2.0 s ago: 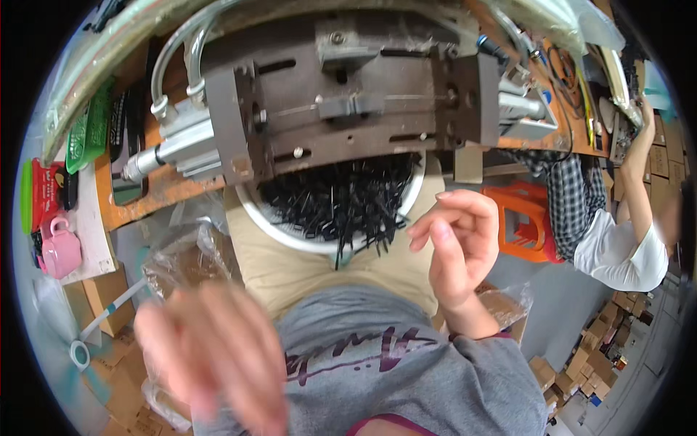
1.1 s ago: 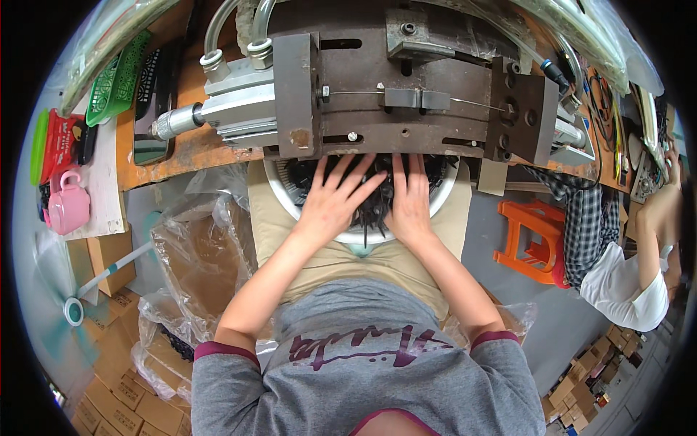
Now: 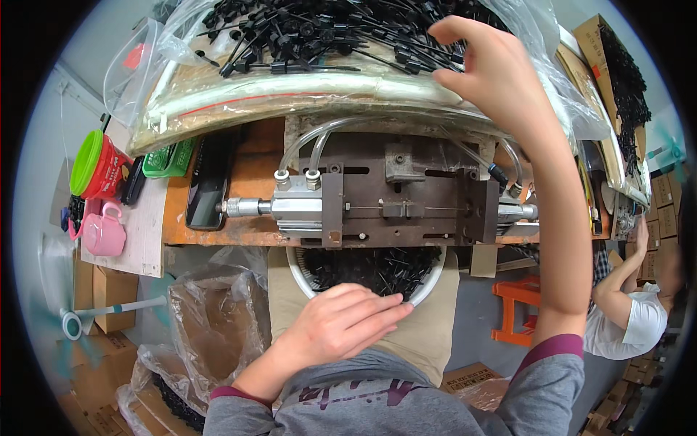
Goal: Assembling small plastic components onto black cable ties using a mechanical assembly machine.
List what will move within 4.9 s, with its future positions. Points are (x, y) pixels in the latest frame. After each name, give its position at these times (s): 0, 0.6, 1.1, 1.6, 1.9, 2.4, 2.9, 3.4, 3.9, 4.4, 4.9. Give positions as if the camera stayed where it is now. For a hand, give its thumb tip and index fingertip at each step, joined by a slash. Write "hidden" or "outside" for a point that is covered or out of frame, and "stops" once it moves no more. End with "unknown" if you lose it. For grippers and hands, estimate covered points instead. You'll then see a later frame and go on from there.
bunch of black cable ties: hidden (460, 40) (492, 81) (498, 221) (495, 253) (470, 284) (466, 286) (482, 278) (477, 273) (495, 263) (491, 264)
black cable tie: hidden hidden hidden (403, 230) (404, 210) (404, 209) hidden hidden hidden hidden hidden
black cable tie: hidden hidden hidden hidden hidden hidden (401, 228) (404, 211) (403, 213) hidden hidden
black cable tie: hidden hidden hidden hidden hidden hidden hidden hidden hidden (408, 238) (403, 210)
left hand: (390, 325)/(404, 307) (381, 323)/(394, 307) (390, 239)/(361, 159) (401, 286)/(404, 263) (400, 264)/(404, 245) (402, 263)/(406, 240) (386, 292)/(386, 248) (405, 267)/(404, 248) (419, 290)/(428, 252) (404, 298)/(402, 274) (402, 264)/(401, 246)
right hand: (447, 69)/(436, 33) (449, 63)/(464, 54) (496, 62)/(483, 70) (500, 211)/(485, 213) (476, 258)/(471, 255) (441, 308)/(446, 299) (444, 301)/(447, 294) (481, 280)/(474, 278) (493, 257)/(480, 268) (514, 250)/(501, 253) (511, 250)/(496, 255)

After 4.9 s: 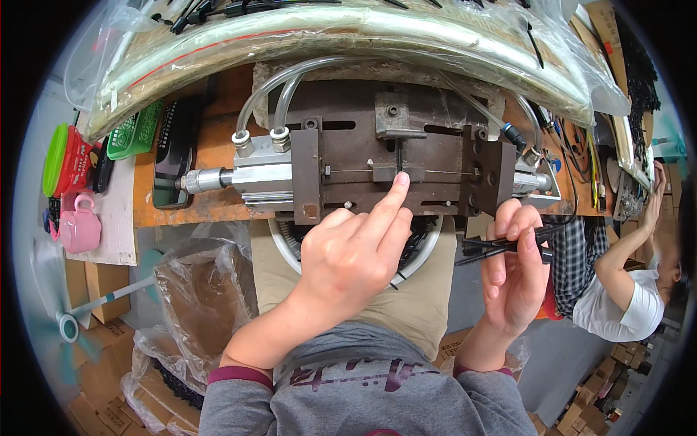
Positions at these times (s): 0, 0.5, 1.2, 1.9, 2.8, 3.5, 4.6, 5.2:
bunch of black cable ties: (506, 244) (494, 253) (518, 246) (496, 280) hidden hidden hidden hidden
black cable tie: (400, 172) (393, 205) hidden hidden hidden hidden hidden hidden
black cable tie: hidden (456, 271) (392, 189) (400, 174) hidden hidden hidden hidden
black cable tie: hidden hidden hidden hidden (508, 260) (400, 177) hidden hidden
left hand: (398, 236)/(397, 216) (413, 315)/(424, 280) (398, 273)/(398, 245) (415, 266)/(420, 226) (382, 237)/(394, 222) (368, 303)/(377, 287) (375, 309)/(382, 289) (379, 303)/(385, 287)
right hand: (531, 230)/(512, 234) (505, 243)/(471, 226) (530, 241)/(516, 220) (469, 252)/(489, 254) (458, 312)/(521, 231) (406, 244)/(404, 226) outside (420, 4)/outside

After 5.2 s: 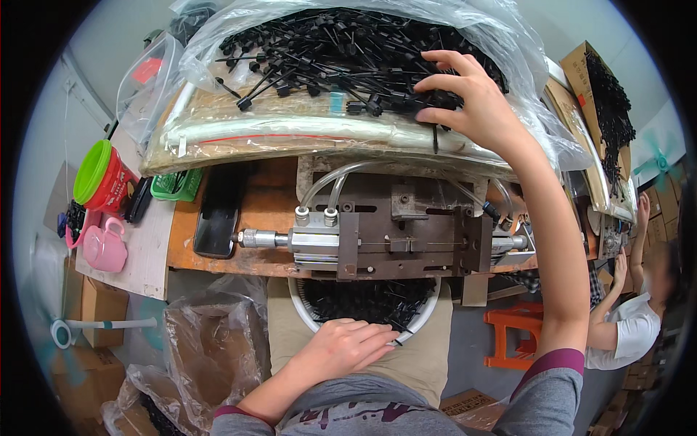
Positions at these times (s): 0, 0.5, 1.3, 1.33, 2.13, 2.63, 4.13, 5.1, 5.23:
black cable tie: hidden hidden (422, 261) (415, 258) (406, 245) hidden hidden hidden hidden
black cable tie: hidden (497, 74) (450, 312) (459, 313) (468, 258) (405, 243) hidden hidden hidden
bunch of black cable ties: hidden hidden hidden hidden hidden hidden (447, 57) (496, 165) (474, 249)
left hand: (389, 349)/(394, 335) (395, 354)/(402, 330) (404, 318)/(420, 293) (401, 315)/(415, 290) (408, 298)/(412, 277) (436, 117)/(433, 104) (402, 297)/(407, 277) (423, 200)/(419, 131) (423, 228)/(442, 203)
right hand: (424, 111)/(423, 88) (468, 76)/(465, 73) (466, 277)/(465, 256) (477, 276)/(478, 254) (451, 306)/(471, 280) (403, 293)/(409, 282) (437, 84)/(444, 73) (478, 178)/(471, 156) (447, 283)/(442, 258)

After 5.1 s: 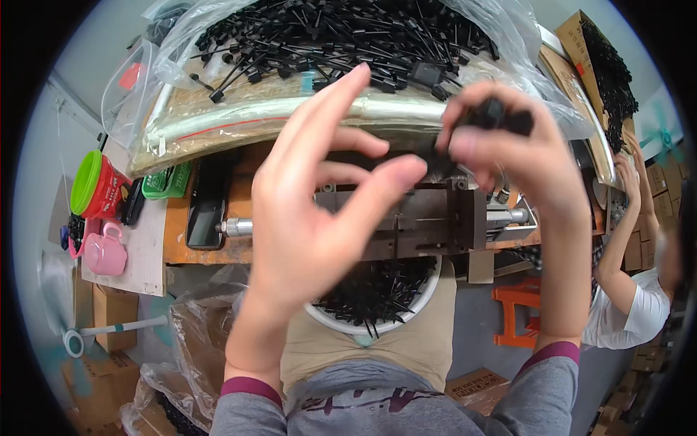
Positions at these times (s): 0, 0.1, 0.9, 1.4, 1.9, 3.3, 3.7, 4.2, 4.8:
bunch of black cable ties: (479, 131) (461, 226) (491, 256) (448, 282) (475, 265) (494, 261) (473, 268) (493, 260) (465, 266)
black cable tie: hidden hidden hidden (424, 267) (395, 223) hidden hidden hidden hidden
black cable tie: hidden hidden hidden hidden hidden hidden hidden (395, 224) (395, 246)
left hand: (396, 174)/(386, 99) (399, 205)/(420, 177) (386, 279)/(400, 263) (412, 300)/(420, 264) (393, 274)/(397, 256) (395, 271)/(396, 258) (415, 332)/(430, 303) (394, 272)/(396, 257) (420, 312)/(427, 282)
right hand: (458, 146)/(450, 123) (431, 265)/(425, 237) (464, 261)/(486, 237) (435, 293)/(437, 265) (455, 276)/(471, 268) (507, 260)/(518, 241) (478, 259)/(468, 243) (500, 253)/(496, 237) (471, 251)/(454, 260)

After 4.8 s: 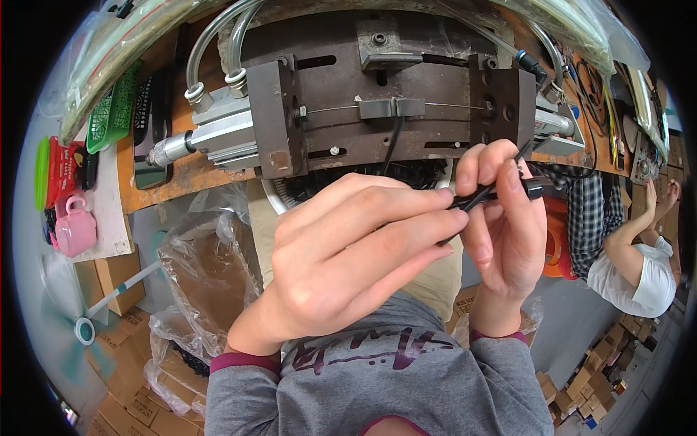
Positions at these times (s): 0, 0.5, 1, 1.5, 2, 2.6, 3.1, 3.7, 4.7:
bunch of black cable ties: (506, 187) (536, 190) (552, 210) hidden hidden hidden hidden hidden hidden
black cable tie: (468, 204) (394, 116) (394, 111) hidden hidden hidden hidden hidden hidden
black cable tie: hidden hidden hidden (411, 129) (395, 108) hidden hidden hidden hidden
black cable tie: hidden hidden hidden (530, 201) (530, 179) (399, 119) (401, 117) hidden hidden
black cable tie: hidden hidden hidden hidden (414, 237) (414, 237) (418, 239) (450, 238) (405, 260)
left hand: (432, 251)/(447, 209) (391, 200)/(397, 168) (396, 189)/(395, 158) (394, 207)/(420, 170) (389, 188)/(395, 159) (362, 272)/(368, 255) (359, 227)/(362, 206) (405, 209)/(408, 204) (386, 311)/(393, 286)
right hand: (517, 165)/(490, 175) (523, 185)/(528, 147) (526, 199)/(539, 174) (505, 169)/(504, 127) (496, 223)/(540, 153) (410, 179)/(408, 163) (436, 238)/(430, 227) (444, 236)/(444, 225) (434, 215)/(415, 219)

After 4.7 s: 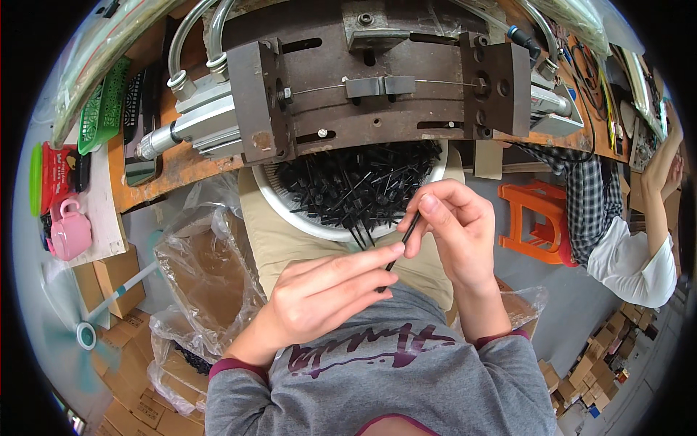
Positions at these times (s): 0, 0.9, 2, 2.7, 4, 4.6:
white round basket of black cable ties: (351, 185) (351, 185) (351, 185) (351, 185) (351, 185) (359, 167)
black cable tie: (401, 246) (422, 247) (381, 96) (372, 83) hidden hidden
left hand: (383, 300)/(389, 274) (390, 313)/(395, 292) (389, 186)/(387, 159) (378, 159)/(370, 154) (349, 189)/(392, 158) (262, 167)/(242, 150)
right hand: (429, 197)/(409, 203) (446, 210)/(423, 210) (446, 226)/(442, 200) outside (417, 239)/(421, 235) (423, 172)/(441, 153)

